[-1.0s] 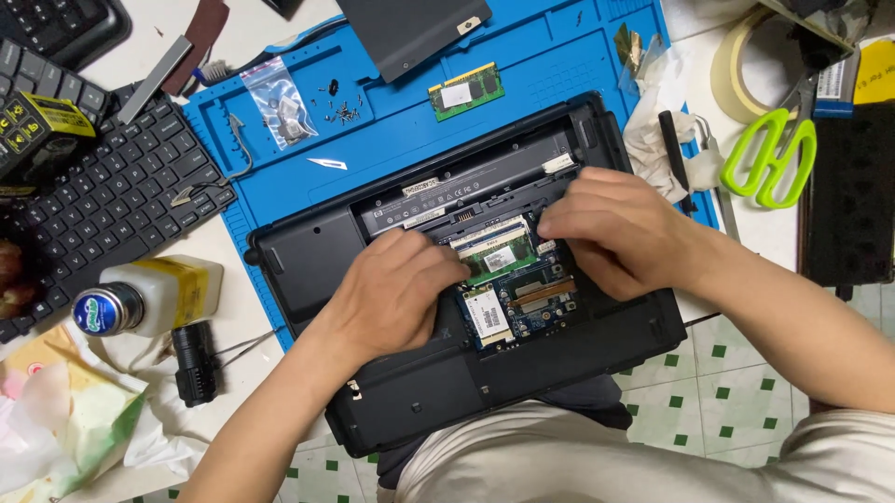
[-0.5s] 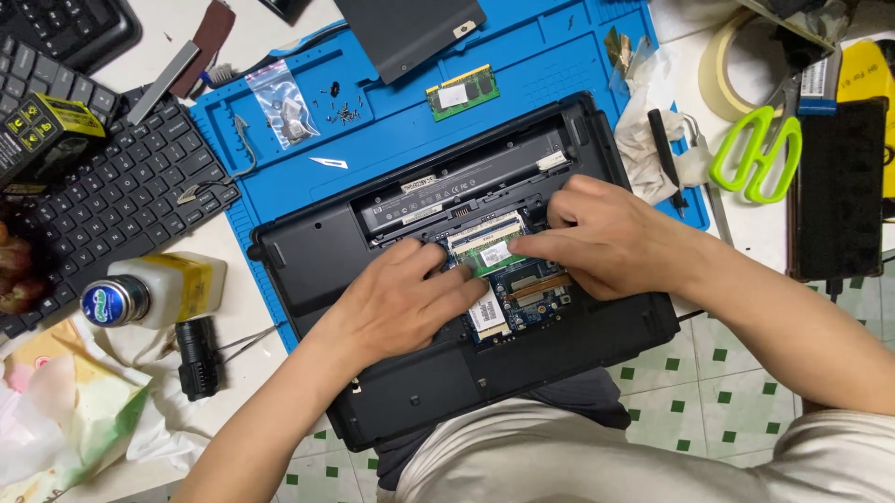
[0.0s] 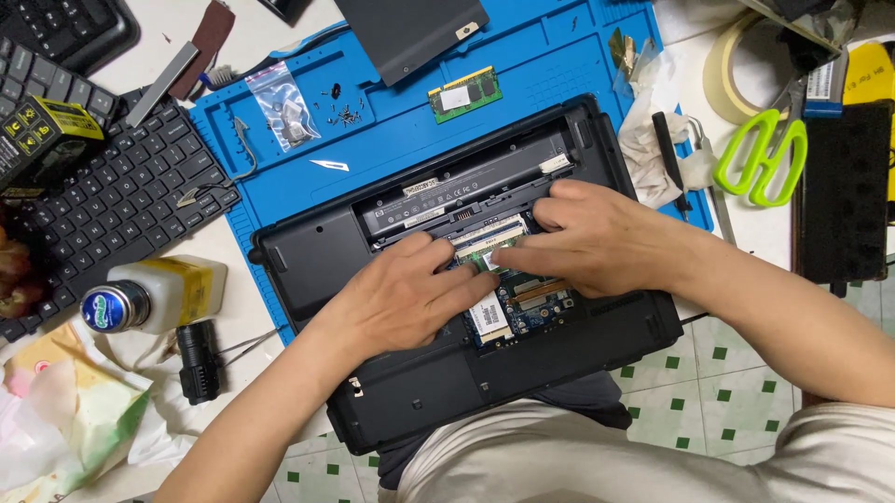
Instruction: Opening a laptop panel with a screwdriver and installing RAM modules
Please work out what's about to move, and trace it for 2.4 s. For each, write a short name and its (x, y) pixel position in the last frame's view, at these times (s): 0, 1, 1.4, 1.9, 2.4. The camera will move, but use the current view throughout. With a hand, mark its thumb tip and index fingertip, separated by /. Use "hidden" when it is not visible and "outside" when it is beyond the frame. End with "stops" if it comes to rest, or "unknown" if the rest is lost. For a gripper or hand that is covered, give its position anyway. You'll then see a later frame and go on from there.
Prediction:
green RAM module with white label: (492, 258) (489, 263) (489, 263) (492, 261) (514, 273)
left hand: (458, 286)/(490, 281) (466, 297)/(491, 297) (421, 284)/(450, 276) (354, 305)/(377, 314) (386, 293)/(392, 258)
right hand: (547, 244)/(494, 258) (546, 248)/(495, 267) (506, 281)/(502, 252) (506, 287)/(517, 277) (535, 292)/(548, 283)

